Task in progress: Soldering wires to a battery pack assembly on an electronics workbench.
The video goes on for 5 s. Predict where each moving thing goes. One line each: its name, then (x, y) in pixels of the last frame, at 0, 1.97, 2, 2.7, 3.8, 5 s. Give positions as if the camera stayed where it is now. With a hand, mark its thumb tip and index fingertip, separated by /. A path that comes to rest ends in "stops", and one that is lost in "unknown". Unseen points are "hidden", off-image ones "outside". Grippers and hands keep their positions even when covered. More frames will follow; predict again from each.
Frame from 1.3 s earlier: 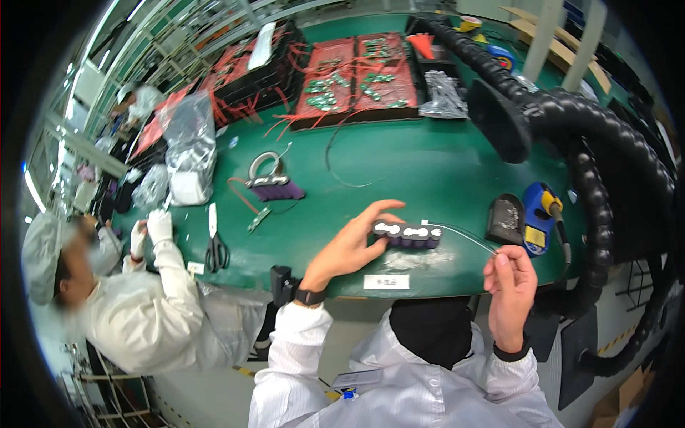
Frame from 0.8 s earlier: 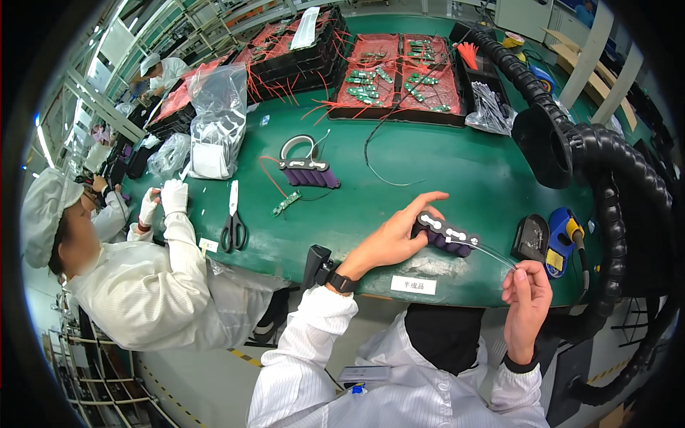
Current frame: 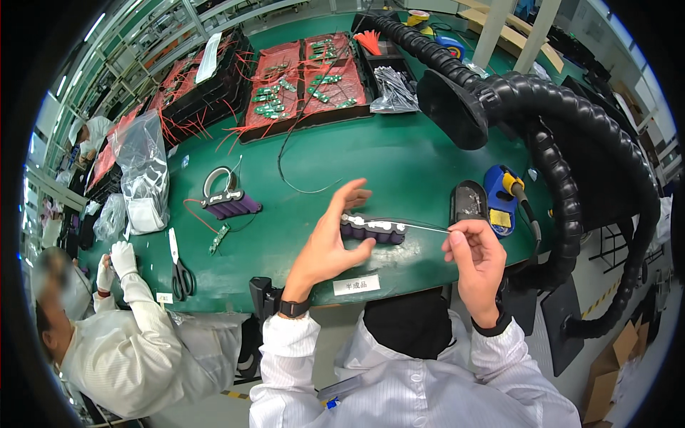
purple battery pack: (374, 229) (374, 229) (374, 229) (374, 229) (376, 229) (391, 234)
thin wire harness with white connector: (428, 228) (423, 245) (423, 245) (423, 251) (356, 242) (369, 249)
left hand: (370, 244)/(362, 183) (396, 264)/(392, 241) (396, 263)/(392, 241) (409, 256)/(415, 247) (355, 249)/(359, 242) (375, 253)/(380, 240)
right hand: (453, 237)/(450, 235) (419, 249)/(419, 250) (419, 250)/(420, 251) (423, 263)/(426, 257) (390, 243)/(398, 228) (396, 247)/(398, 239)

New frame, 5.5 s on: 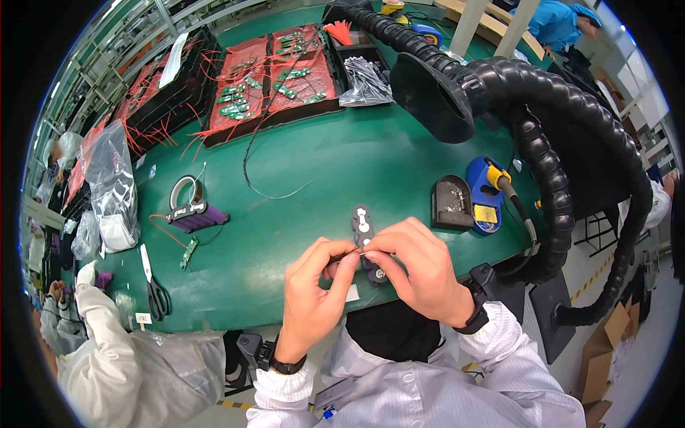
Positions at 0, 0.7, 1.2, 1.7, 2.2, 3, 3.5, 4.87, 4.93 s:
purple battery pack: (367, 241) (367, 241) (366, 238) (365, 227) (371, 226) stops
thin wire harness with white connector: (348, 255) (384, 266) (386, 269) (371, 265) (383, 264) (363, 241) (361, 251) (363, 256) (364, 256)
soldering iron: (515, 200) (515, 200) (516, 202) (518, 212) (516, 263) (468, 260) (433, 254) stops
left hand: (354, 255)/(354, 251) (377, 271)/(379, 264) (387, 275)/(393, 267) (368, 270)/(375, 263) (376, 266)/(381, 262) (360, 224)/(357, 222) (362, 229)/(356, 226) (367, 228)/(361, 224) (367, 228)/(361, 224)
right hand: (373, 255)/(376, 246) (494, 216)/(512, 203) (510, 189)/(505, 174) (503, 194)/(503, 187) (500, 253)/(507, 232) (428, 258)/(454, 234) (402, 255)/(426, 240) stops

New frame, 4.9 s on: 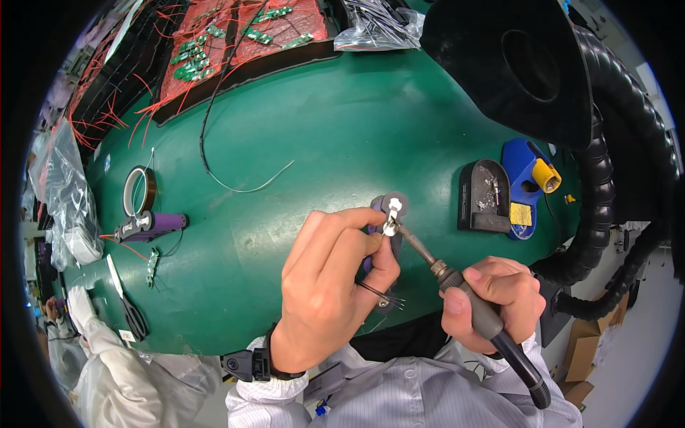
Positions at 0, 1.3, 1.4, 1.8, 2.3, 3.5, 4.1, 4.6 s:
thin wire harness with white connector: (374, 290) (374, 291) (375, 290) (375, 290) (372, 291) (353, 257) (362, 286) (383, 301)
soldering iron: (478, 311) (477, 314) (478, 313) (478, 314) (495, 313) (430, 276) (457, 262) (439, 323)
left hand: (378, 243)/(371, 244) (377, 246)/(371, 246) (377, 246)/(371, 246) (375, 245)/(374, 243) (373, 247)/(370, 244) (340, 270)/(338, 255) (342, 286)/(347, 276) (370, 316)/(374, 298)
right hand: (427, 290)/(468, 281) (423, 294)/(467, 284) (424, 294)/(469, 284) (422, 294)/(468, 285) (441, 311)/(490, 284) (367, 293)/(407, 298) (414, 264)/(442, 278) (367, 328)/(418, 350)

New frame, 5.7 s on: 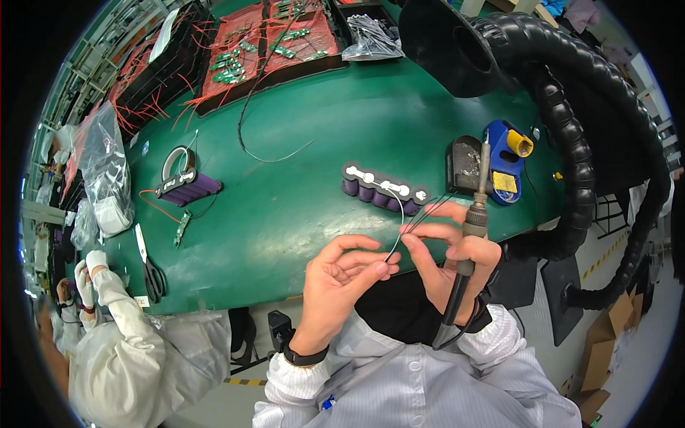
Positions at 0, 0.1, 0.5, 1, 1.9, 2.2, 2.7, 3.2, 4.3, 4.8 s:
thin wire harness with white connector: (401, 235) (402, 234) (408, 233) (410, 228) (412, 216) (402, 215) (410, 221) (381, 239) (400, 223) (409, 208)
soldering iron: (472, 233) (471, 233) (483, 230) (479, 229) (473, 237) (481, 232) (491, 202) (512, 219) (490, 223) (489, 216)
left hand: (381, 265)/(376, 241) (382, 268)/(377, 241) (376, 250)/(379, 229) (405, 232)/(406, 211) (404, 232)/(410, 218) (401, 233)/(406, 221) (402, 238)/(407, 228) (376, 239)/(381, 226) (392, 227)/(410, 211) (389, 219)/(398, 204)
right hand: (405, 237)/(447, 246) (403, 239)/(444, 248) (414, 236)/(460, 236) (410, 241)/(458, 241) (406, 240)/(443, 250) (414, 234)/(458, 235) (424, 204)/(469, 205) (450, 211)/(496, 213) (418, 223)/(473, 220) (415, 217)/(465, 221)

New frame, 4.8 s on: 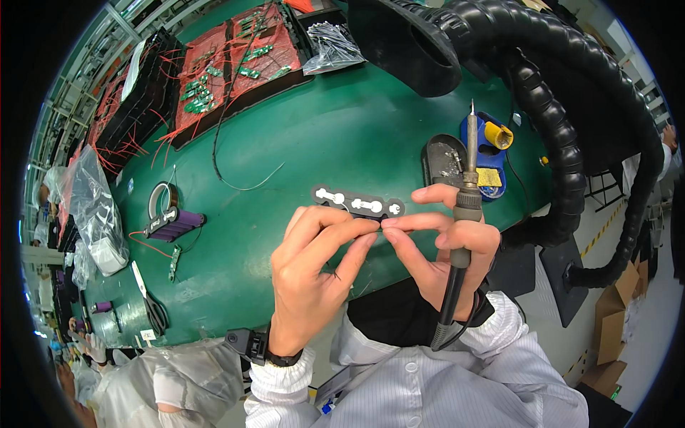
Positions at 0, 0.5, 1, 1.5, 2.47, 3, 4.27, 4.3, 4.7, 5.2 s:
thin wire harness with white connector: (380, 226) (338, 238) (338, 243) (339, 243) (340, 243) (341, 241) (341, 246) (340, 246) (334, 246) (339, 234)
soldering iron: (464, 225) (471, 246) (457, 242) (442, 237) (437, 237) (437, 236) (508, 223) (512, 221) (492, 217) (526, 169)
left hand: (364, 238)/(369, 223) (340, 216)/(343, 205) (337, 215)/(344, 208) (339, 215)/(345, 206) (339, 217)/(346, 209) (340, 216)/(347, 208) (339, 222)/(344, 206) (338, 222)/(344, 206) (336, 219)/(342, 207) (338, 216)/(346, 206)
right hand: (388, 234)/(439, 233) (435, 266)/(452, 228) (429, 255)/(444, 217) (416, 248)/(428, 220) (413, 251)/(426, 219) (412, 250)/(426, 221) (502, 226)/(504, 198) (505, 224)/(508, 198) (477, 209)/(480, 191) (510, 158)/(520, 151)

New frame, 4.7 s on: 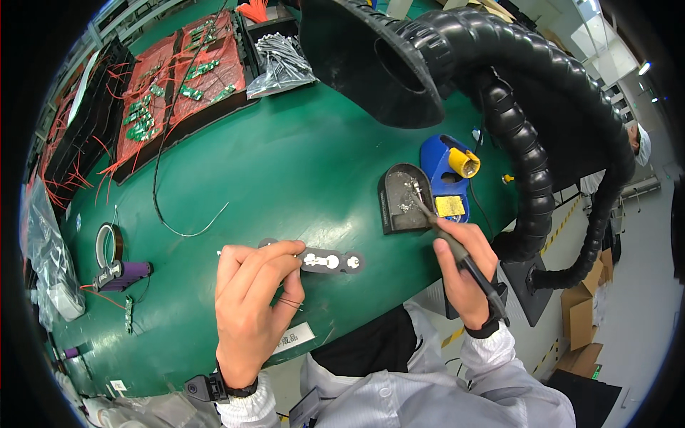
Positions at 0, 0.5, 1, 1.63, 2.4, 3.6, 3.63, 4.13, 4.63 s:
purple battery pack: (314, 260) (314, 260) (313, 262) (328, 270) (345, 272) (309, 272) stops
thin wire harness with white connector: (290, 303) (293, 289) (214, 268) (281, 287) (259, 329) (301, 327) (301, 327) (302, 331) (295, 335)
soldering iron: (458, 253) (492, 195) stops
left hand: (288, 270)/(294, 261) (291, 268)/(298, 261) (305, 279)/(310, 240) (317, 285)/(302, 234) (221, 306)/(241, 276) (281, 302)/(270, 275) (281, 302)/(270, 275) (278, 306)/(269, 280) (268, 310)/(260, 287)
right hand: (440, 242)/(444, 223) (474, 184)/(486, 175) (450, 228)/(444, 197) (348, 301)/(375, 238) (341, 278)/(354, 256) (321, 280)/(300, 254) (323, 281)/(301, 255) (347, 338)/(336, 324) (339, 351)/(329, 332)

